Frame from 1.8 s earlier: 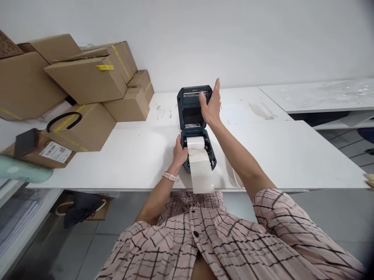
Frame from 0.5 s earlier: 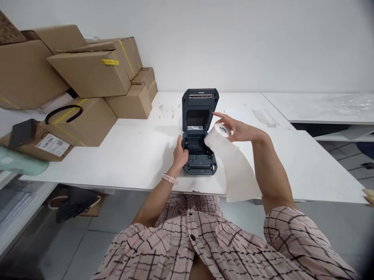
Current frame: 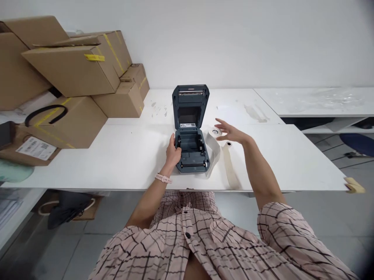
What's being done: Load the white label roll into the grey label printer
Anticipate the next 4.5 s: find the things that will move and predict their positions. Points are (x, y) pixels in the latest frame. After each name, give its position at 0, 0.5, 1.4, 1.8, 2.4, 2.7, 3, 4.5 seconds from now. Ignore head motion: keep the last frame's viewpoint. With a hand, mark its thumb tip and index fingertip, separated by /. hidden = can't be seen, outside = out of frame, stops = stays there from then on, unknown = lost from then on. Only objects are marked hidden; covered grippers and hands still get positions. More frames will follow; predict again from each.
grey label printer: (191, 131) (191, 131) (191, 131) (191, 131) (191, 131) (190, 131) (192, 146) (192, 146)
small narrow paper roll: (227, 146) (232, 143) (188, 148) stops
left hand: (181, 148)/(174, 133) (181, 149)/(174, 133) (182, 148)/(176, 133) (184, 146)/(176, 133) (189, 150)/(175, 139) (189, 168)/(174, 153) (168, 157)/(165, 148) (180, 175)/(179, 185)
right hand: (219, 139)/(216, 120) (229, 147)/(226, 141) (193, 161)/(187, 157) (192, 167)/(186, 161) (219, 116)/(214, 105) (218, 78)/(202, 81) (208, 137)/(204, 130) (191, 161)/(196, 142)

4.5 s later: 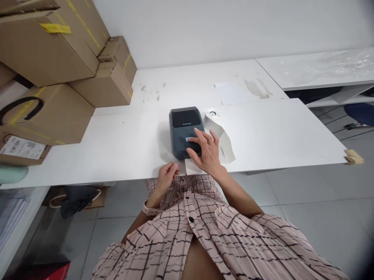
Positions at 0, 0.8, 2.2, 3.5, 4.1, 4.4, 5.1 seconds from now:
grey label printer: (187, 132) (188, 130) (185, 113) stops
wide white label roll: (212, 117) (212, 117) (212, 117) (211, 117) (183, 127) (184, 129) (185, 128)
small narrow paper roll: (186, 134) (186, 134) (258, 139) (225, 129) stops
left hand: (178, 162)/(178, 172) (168, 129)/(168, 116) (177, 134)/(172, 118) (176, 136)/(167, 118) (177, 136)/(168, 119) (178, 136)/(168, 119) (178, 134)/(171, 120)
right hand: (188, 148)/(191, 127) (219, 122)/(217, 106) (256, 145)/(251, 136) (213, 121)/(209, 111) (183, 138)/(178, 124) (180, 138)/(176, 126) (184, 160)/(179, 146)

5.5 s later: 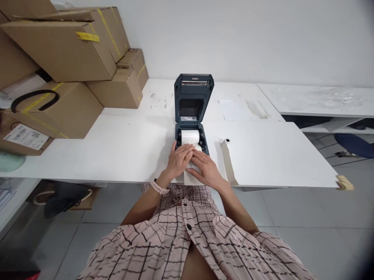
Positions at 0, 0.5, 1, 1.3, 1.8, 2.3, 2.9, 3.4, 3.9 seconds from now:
grey label printer: (191, 122) (191, 122) (191, 122) (191, 122) (192, 123) (192, 141) stops
left hand: (192, 152)/(198, 148) (194, 152)/(197, 149) (199, 160)/(200, 152) (199, 160)/(200, 154) (199, 167)/(200, 161) (175, 156)/(168, 141) (187, 151)/(178, 137) (188, 170)/(181, 181) (190, 170)/(180, 181)
right hand: (187, 169)/(184, 155) (182, 170)/(185, 155) (187, 172)/(183, 158) (190, 177)/(184, 163) (219, 73)/(211, 68) (209, 148)/(201, 146) (202, 151)/(210, 138) stops

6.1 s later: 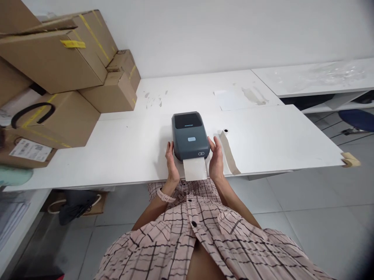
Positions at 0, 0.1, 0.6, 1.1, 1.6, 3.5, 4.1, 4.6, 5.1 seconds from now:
grey label printer: (190, 136) (191, 134) (188, 120) (187, 117) stops
wide white label roll: hidden hidden (188, 132) (186, 132) (188, 132) (210, 122) stops
small narrow paper roll: (224, 132) (224, 132) (224, 132) (224, 132) hidden (186, 136) stops
left hand: (168, 153)/(171, 140) (166, 149)/(170, 136) (177, 118)/(168, 108) (180, 127)/(170, 119) (179, 128)/(168, 118) (181, 138)/(177, 123) (182, 135)/(176, 122) (184, 133)/(176, 122) (185, 132)/(177, 121)
right hand: (220, 146)/(215, 135) (222, 142)/(216, 130) (211, 94)/(209, 81) (184, 141)/(176, 126) (189, 139)/(175, 122) (187, 137)/(183, 133) (190, 155)/(184, 150) (189, 158)/(184, 153) (189, 159)/(184, 153)

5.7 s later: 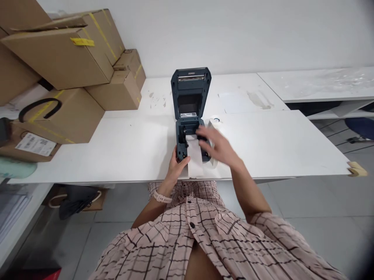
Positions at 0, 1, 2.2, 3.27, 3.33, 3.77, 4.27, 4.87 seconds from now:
grey label printer: (191, 118) (193, 137) (194, 137) (192, 121) stops
small narrow paper roll: (191, 138) (191, 138) (191, 138) (191, 138) (191, 138) (190, 136) (191, 139) (240, 138)
left hand: (190, 156)/(180, 144) (185, 148)/(177, 139) (194, 167)/(190, 178) (187, 131)/(174, 117) (187, 134)/(175, 120) (185, 138)/(176, 123) (182, 138)/(175, 122) (180, 140)/(175, 124)
right hand: (199, 142)/(194, 132) (202, 146)/(211, 133) (193, 150)/(191, 132) (207, 93)/(215, 71) (204, 92)/(212, 70) (192, 131)/(189, 131) (193, 142)/(183, 138) (238, 144)/(240, 135)

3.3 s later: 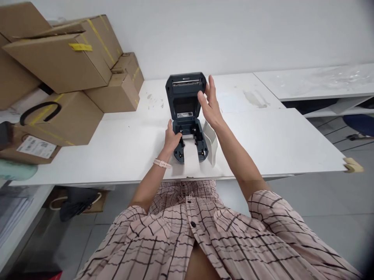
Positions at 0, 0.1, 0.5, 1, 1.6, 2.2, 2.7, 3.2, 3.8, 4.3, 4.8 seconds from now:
wide white label roll: (209, 127) (209, 127) (209, 127) (209, 127) (209, 127) (209, 127) (215, 115) (185, 133) stops
small narrow paper roll: (188, 137) (188, 137) (187, 136) (188, 139) (236, 137) (224, 133) stops
left hand: (183, 131)/(171, 117) (184, 134)/(172, 120) (182, 138)/(173, 124) (179, 138)/(172, 122) (178, 140)/(172, 124) (177, 140)/(171, 125) (179, 139)/(170, 124) (179, 140)/(171, 124) (179, 140)/(173, 125) (181, 138)/(174, 130) unknown
right hand: (200, 93)/(208, 72) (197, 92)/(205, 71) (188, 130)/(186, 131) (189, 141)/(180, 138) (234, 142)/(236, 134) (228, 129)/(226, 117) (212, 119)/(210, 112) (189, 141)/(185, 132) (185, 162)/(180, 150) (183, 167)/(179, 151) (207, 77)/(202, 66)

